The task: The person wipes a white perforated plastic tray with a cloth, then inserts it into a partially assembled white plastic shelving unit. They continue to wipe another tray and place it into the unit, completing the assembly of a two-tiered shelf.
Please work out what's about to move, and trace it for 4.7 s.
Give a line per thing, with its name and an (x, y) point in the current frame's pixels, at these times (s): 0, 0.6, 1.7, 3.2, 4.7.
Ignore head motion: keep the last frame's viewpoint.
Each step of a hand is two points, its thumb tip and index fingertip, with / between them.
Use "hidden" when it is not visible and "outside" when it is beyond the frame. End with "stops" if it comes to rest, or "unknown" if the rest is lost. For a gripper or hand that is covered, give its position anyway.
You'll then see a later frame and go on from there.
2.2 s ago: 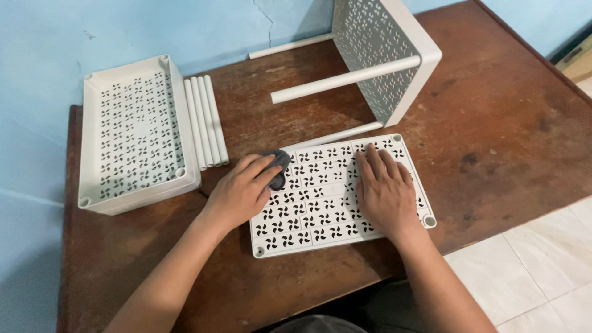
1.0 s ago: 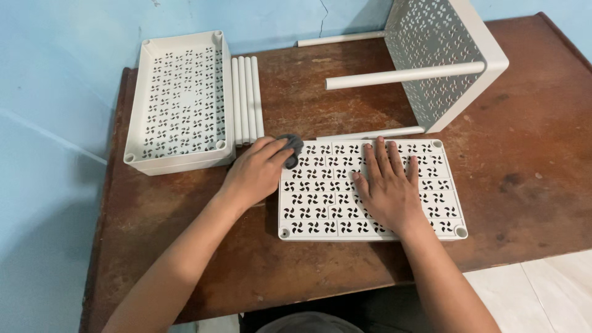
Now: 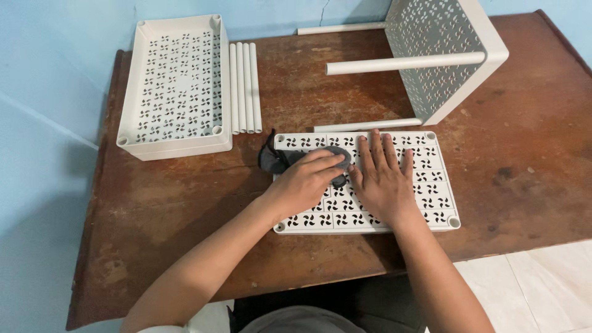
gray and yellow cloth: (310, 162) (309, 172) (285, 188) (268, 203) (327, 187)
white perforated plastic tray: (363, 181) (365, 181) (356, 184) (355, 185) (362, 195)
left hand: (327, 181)/(339, 171) (317, 191)/(331, 180) (289, 207)/(305, 191) (264, 219)/(277, 208) (321, 187)/(319, 175)
right hand: (352, 167)/(365, 135) (353, 165)/(367, 135) (354, 184)/(359, 154) (352, 184)/(357, 153) (365, 196)/(361, 165)

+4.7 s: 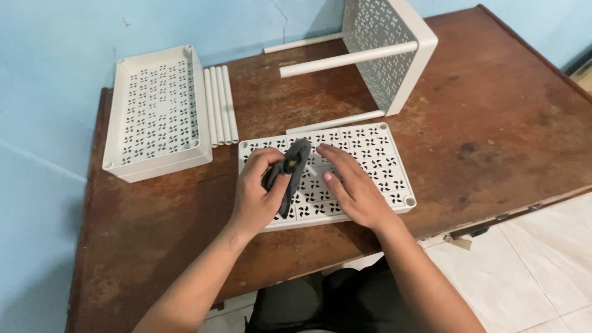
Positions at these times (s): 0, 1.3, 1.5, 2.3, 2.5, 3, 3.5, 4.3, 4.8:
gray and yellow cloth: (290, 173) (302, 137) (305, 142) (333, 138) (339, 132) (339, 136) (298, 143) (304, 167) (348, 152)
left hand: (285, 173)/(282, 163) (291, 161)/(287, 130) (291, 162)/(288, 133) (293, 162)/(285, 144) (293, 161)/(283, 146) (293, 162)/(283, 146) (288, 162)/(280, 148) (282, 167)/(282, 143) (286, 165)/(289, 139)
right hand: (326, 176)/(320, 149) (305, 150)/(294, 121) (316, 147)/(300, 124) (339, 138)/(331, 127) (353, 137)/(332, 121) (348, 132)/(331, 123) (296, 155)/(297, 128) (302, 188)/(287, 148) (340, 164)/(341, 132)

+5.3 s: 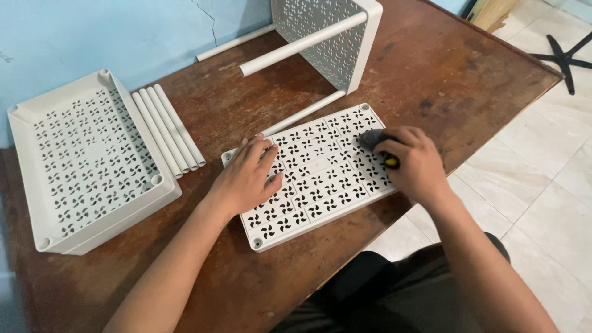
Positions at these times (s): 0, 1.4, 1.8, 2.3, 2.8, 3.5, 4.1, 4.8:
gray and yellow cloth: (380, 147) (373, 125) (326, 176) (379, 164) (362, 172) (321, 201) (310, 205) (309, 202)
white perforated plastic tray: (315, 174) (319, 164) (326, 166) (327, 162) (325, 163) (325, 167) (321, 167) (323, 162)
left hand: (280, 175)/(272, 147) (298, 204)/(286, 166) (307, 226)/(287, 172) (306, 221)/(290, 178) (301, 219)/(288, 184) (296, 221)/(288, 188) (293, 223)/(284, 187) (301, 229)/(282, 186)
right hand: (392, 166)/(376, 150) (379, 148)/(365, 107) (328, 201)/(304, 166) (388, 171)/(388, 160) (368, 182)/(352, 159) (330, 210)/(322, 183) (311, 216)/(293, 193) (312, 215)/(294, 195)

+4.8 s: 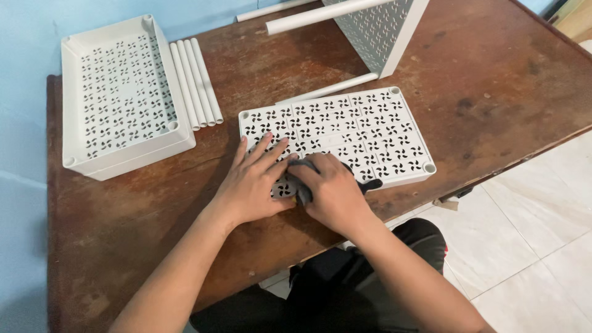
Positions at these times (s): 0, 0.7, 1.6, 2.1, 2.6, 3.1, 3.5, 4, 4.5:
gray and yellow cloth: (310, 180) (325, 185) (435, 154) (423, 133) (420, 131) (421, 120) (424, 128) (398, 131) (397, 147)
left hand: (297, 206)/(289, 160) (304, 203)/(301, 159) (357, 183)/(374, 149) (354, 180)/(370, 148) (354, 179)/(370, 146) (353, 179)/(369, 142) (354, 181)/(372, 143) (355, 181)/(365, 146) (355, 181)/(363, 147)
right hand: (310, 194)/(295, 169) (331, 201)/(314, 181) (431, 168)/(429, 143) (422, 143)/(422, 120) (420, 139)/(418, 118) (416, 135)/(414, 110) (422, 142)/(416, 115) (399, 144)/(390, 120) (407, 158)/(385, 140)

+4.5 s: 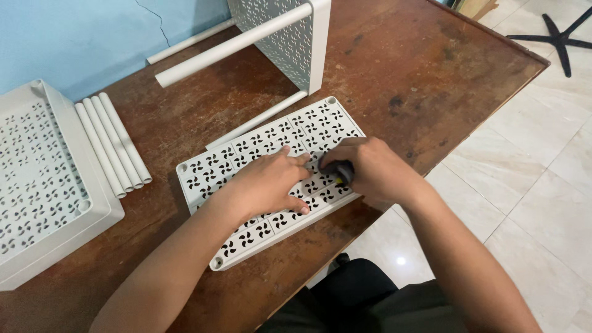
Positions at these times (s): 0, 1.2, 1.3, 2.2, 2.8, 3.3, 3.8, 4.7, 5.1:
gray and yellow cloth: (339, 169) (328, 157) (321, 158) (345, 178) (343, 187) (354, 132) (332, 114) (249, 161) (277, 147)
left hand: (305, 216)/(307, 175) (303, 213)/(302, 177) (304, 213)/(300, 179) (318, 209)/(311, 165) (317, 215)/(312, 168) (307, 219)/(308, 162) (295, 200)/(293, 157) (212, 215)/(192, 181) (213, 239)/(179, 186)
right hand: (351, 178)/(325, 165) (332, 164)/(322, 142) (324, 166)/(314, 145) (354, 186)/(337, 167) (347, 201)/(331, 177) (330, 153)/(313, 118) (330, 134)/(325, 86) (231, 185)/(216, 148) (283, 165)/(262, 132)

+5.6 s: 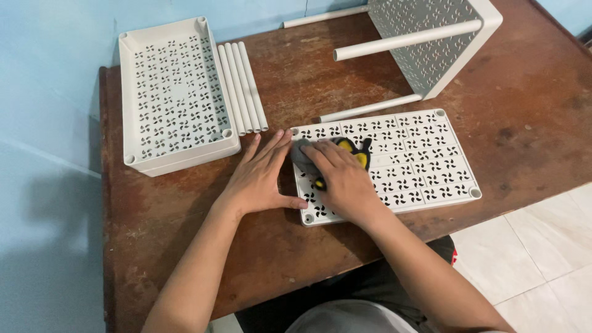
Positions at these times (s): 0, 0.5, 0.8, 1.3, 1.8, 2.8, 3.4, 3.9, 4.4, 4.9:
gray and yellow cloth: (324, 159) (404, 150) (326, 189) (389, 186) (398, 213) (373, 207) (256, 157) (289, 170) (280, 159) (279, 183)
left hand: (305, 212)/(287, 137) (303, 220)/(305, 146) (304, 221)/(303, 147) (305, 222)/(305, 153) (301, 219)/(305, 157) (319, 224)/(330, 180) (256, 172)/(248, 145) (290, 182)/(286, 151) (280, 154)/(274, 150) (281, 148)/(274, 153)
right hand: (320, 185)/(308, 145) (393, 163)/(402, 132) (325, 220)/(314, 187) (382, 203)/(387, 177) (408, 244)/(394, 230) (385, 231)/(381, 204) (322, 186)/(314, 146) (322, 188)/(314, 155) (321, 192)/(311, 159) (319, 197)/(308, 161)

